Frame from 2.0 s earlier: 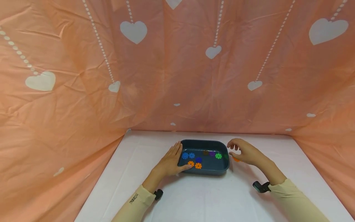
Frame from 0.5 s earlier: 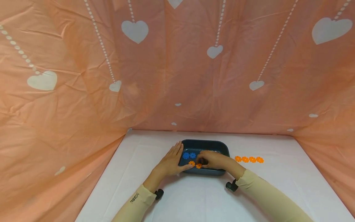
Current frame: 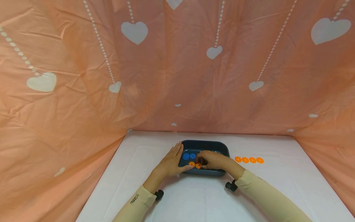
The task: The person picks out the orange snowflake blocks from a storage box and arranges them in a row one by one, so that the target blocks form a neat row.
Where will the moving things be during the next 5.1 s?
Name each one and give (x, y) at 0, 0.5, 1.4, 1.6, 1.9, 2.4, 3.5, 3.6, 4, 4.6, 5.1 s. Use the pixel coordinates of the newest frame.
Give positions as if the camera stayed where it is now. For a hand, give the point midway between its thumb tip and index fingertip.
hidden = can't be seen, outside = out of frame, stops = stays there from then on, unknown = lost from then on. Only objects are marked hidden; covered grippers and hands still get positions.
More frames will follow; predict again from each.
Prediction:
orange snowflake block: (199, 166) (199, 165) (211, 155) (216, 154) (224, 152) (238, 152) (263, 158) (265, 158) (268, 160) stops
right hand: (197, 167) (198, 165) (210, 156) (215, 155) (224, 154) (236, 155) (263, 160) (264, 160) (268, 162) (266, 160) (245, 151)

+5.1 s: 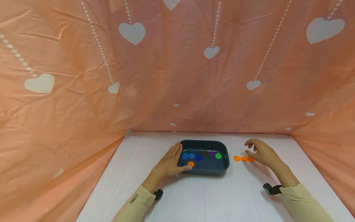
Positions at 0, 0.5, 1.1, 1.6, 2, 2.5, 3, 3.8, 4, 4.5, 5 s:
orange snowflake block: (191, 164) (191, 164) (191, 164) (191, 164) (191, 164) (190, 164) (191, 163) (204, 155) (208, 153) (220, 151) (236, 150)
right hand: (243, 150) (221, 150) (200, 156) (192, 161) (190, 164) (189, 165) (191, 163) (204, 156) (208, 155) (220, 152) (236, 152)

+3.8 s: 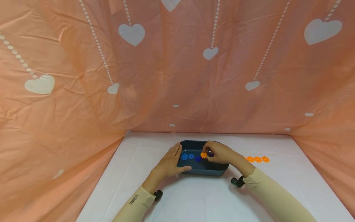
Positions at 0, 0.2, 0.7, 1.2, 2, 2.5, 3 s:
orange snowflake block: (204, 155) (208, 154) (219, 151) (235, 150) (261, 152) (271, 156) (272, 159)
right hand: (203, 156) (207, 155) (219, 152) (235, 152) (260, 155) (270, 159) (273, 161)

